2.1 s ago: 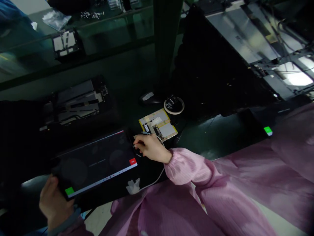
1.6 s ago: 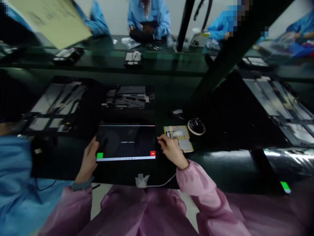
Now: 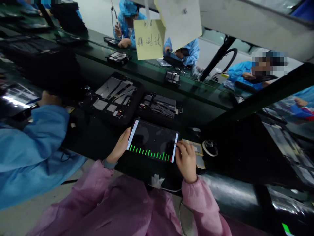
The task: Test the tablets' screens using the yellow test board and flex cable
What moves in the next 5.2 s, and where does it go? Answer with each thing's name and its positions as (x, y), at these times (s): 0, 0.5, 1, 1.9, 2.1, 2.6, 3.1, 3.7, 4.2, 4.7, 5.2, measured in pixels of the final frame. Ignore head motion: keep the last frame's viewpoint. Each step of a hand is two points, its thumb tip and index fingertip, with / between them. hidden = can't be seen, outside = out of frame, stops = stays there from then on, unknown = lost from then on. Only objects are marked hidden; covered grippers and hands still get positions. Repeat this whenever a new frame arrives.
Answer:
clear protective film: hidden hidden hidden hidden hidden hidden (149, 140) (149, 166) (171, 179) (185, 184) (198, 162)
right hand: (175, 150)/(172, 145) (153, 157)/(150, 148) (182, 154)/(179, 151) (193, 146)/(192, 144) (162, 130)/(160, 126) (142, 121)/(139, 122) (139, 119)/(137, 120) (170, 170)/(166, 172) (191, 222)/(190, 224) (222, 224)/(220, 224) (239, 166)/(237, 167)

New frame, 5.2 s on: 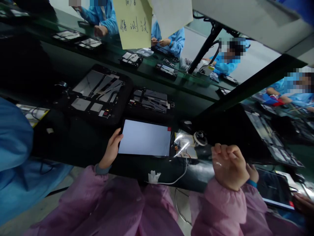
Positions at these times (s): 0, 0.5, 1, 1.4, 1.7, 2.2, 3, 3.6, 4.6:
clear protective film: (192, 154) (153, 151) (147, 141) hidden hidden hidden hidden hidden hidden
yellow test board: (185, 146) (185, 146) (185, 146) (185, 146) (185, 146) (185, 146) (189, 150) stops
right hand: (230, 155)/(228, 155) (171, 146)/(171, 136) (137, 152)/(130, 146) (187, 153)/(184, 146) (189, 145)/(186, 141) (189, 144)/(185, 139) (191, 166)/(188, 165) stops

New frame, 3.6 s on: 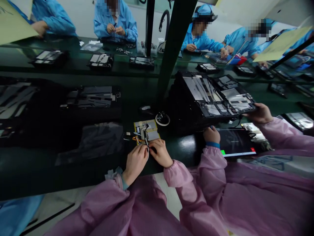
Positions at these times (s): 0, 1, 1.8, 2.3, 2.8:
left hand: (146, 150)/(147, 150) (144, 150)/(147, 151) (131, 143)/(133, 138) (130, 132)/(131, 134) (109, 132)/(112, 127)
right hand: (149, 148)/(148, 148) (149, 148)/(148, 149) (153, 143)/(150, 142) (138, 133)/(138, 130) (134, 133)/(132, 128)

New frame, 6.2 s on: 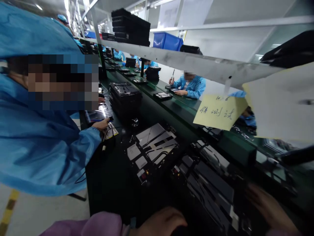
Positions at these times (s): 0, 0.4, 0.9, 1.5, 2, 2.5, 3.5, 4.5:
black tablet screen panel: (209, 193) (204, 192) outside outside outside outside outside outside
left hand: outside/(190, 228) (186, 215)/(199, 205) outside outside outside outside outside outside
right hand: (250, 188)/(248, 185) (242, 210)/(242, 214) outside outside outside outside unknown

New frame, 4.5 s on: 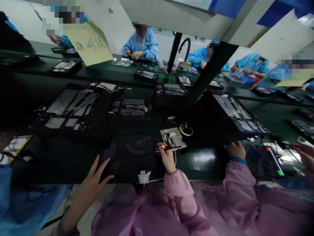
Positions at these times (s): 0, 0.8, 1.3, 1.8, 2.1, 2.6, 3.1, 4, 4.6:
black tablet screen panel: (132, 156) (132, 147) stops
orange flex cable: (162, 146) (164, 142) (166, 143) (164, 145) (165, 146) (165, 146) (165, 147) (168, 149) (166, 147)
left hand: (110, 174)/(112, 163) (124, 161)/(127, 151) (166, 142)/(167, 142) (162, 143)/(163, 143) (162, 142)/(163, 144) (163, 143)/(166, 143) (163, 143)/(165, 145) (169, 151)/(171, 148) (164, 146)/(166, 149)
right hand: (160, 146)/(157, 144) (163, 145)/(161, 143) (182, 146)/(180, 143) (179, 141)/(178, 137) (171, 139)/(168, 135) (170, 140)/(166, 136) (170, 142)/(166, 140) (183, 148)/(181, 144) (185, 155)/(180, 148)

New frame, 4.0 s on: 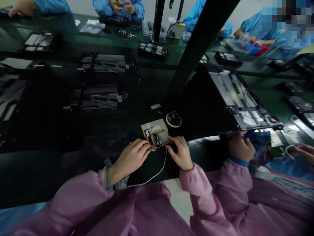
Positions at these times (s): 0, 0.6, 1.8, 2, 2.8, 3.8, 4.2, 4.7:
orange flex cable: (150, 147) (146, 147) (148, 149) (147, 144) stops
left hand: (149, 151)/(152, 146) (143, 146)/(146, 148) (143, 155)/(148, 155) (142, 145)/(144, 146) stops
right hand: (167, 145)/(166, 139) (170, 153)/(164, 145) (148, 140)/(145, 142) (148, 142)/(146, 143) (148, 142)/(145, 144) stops

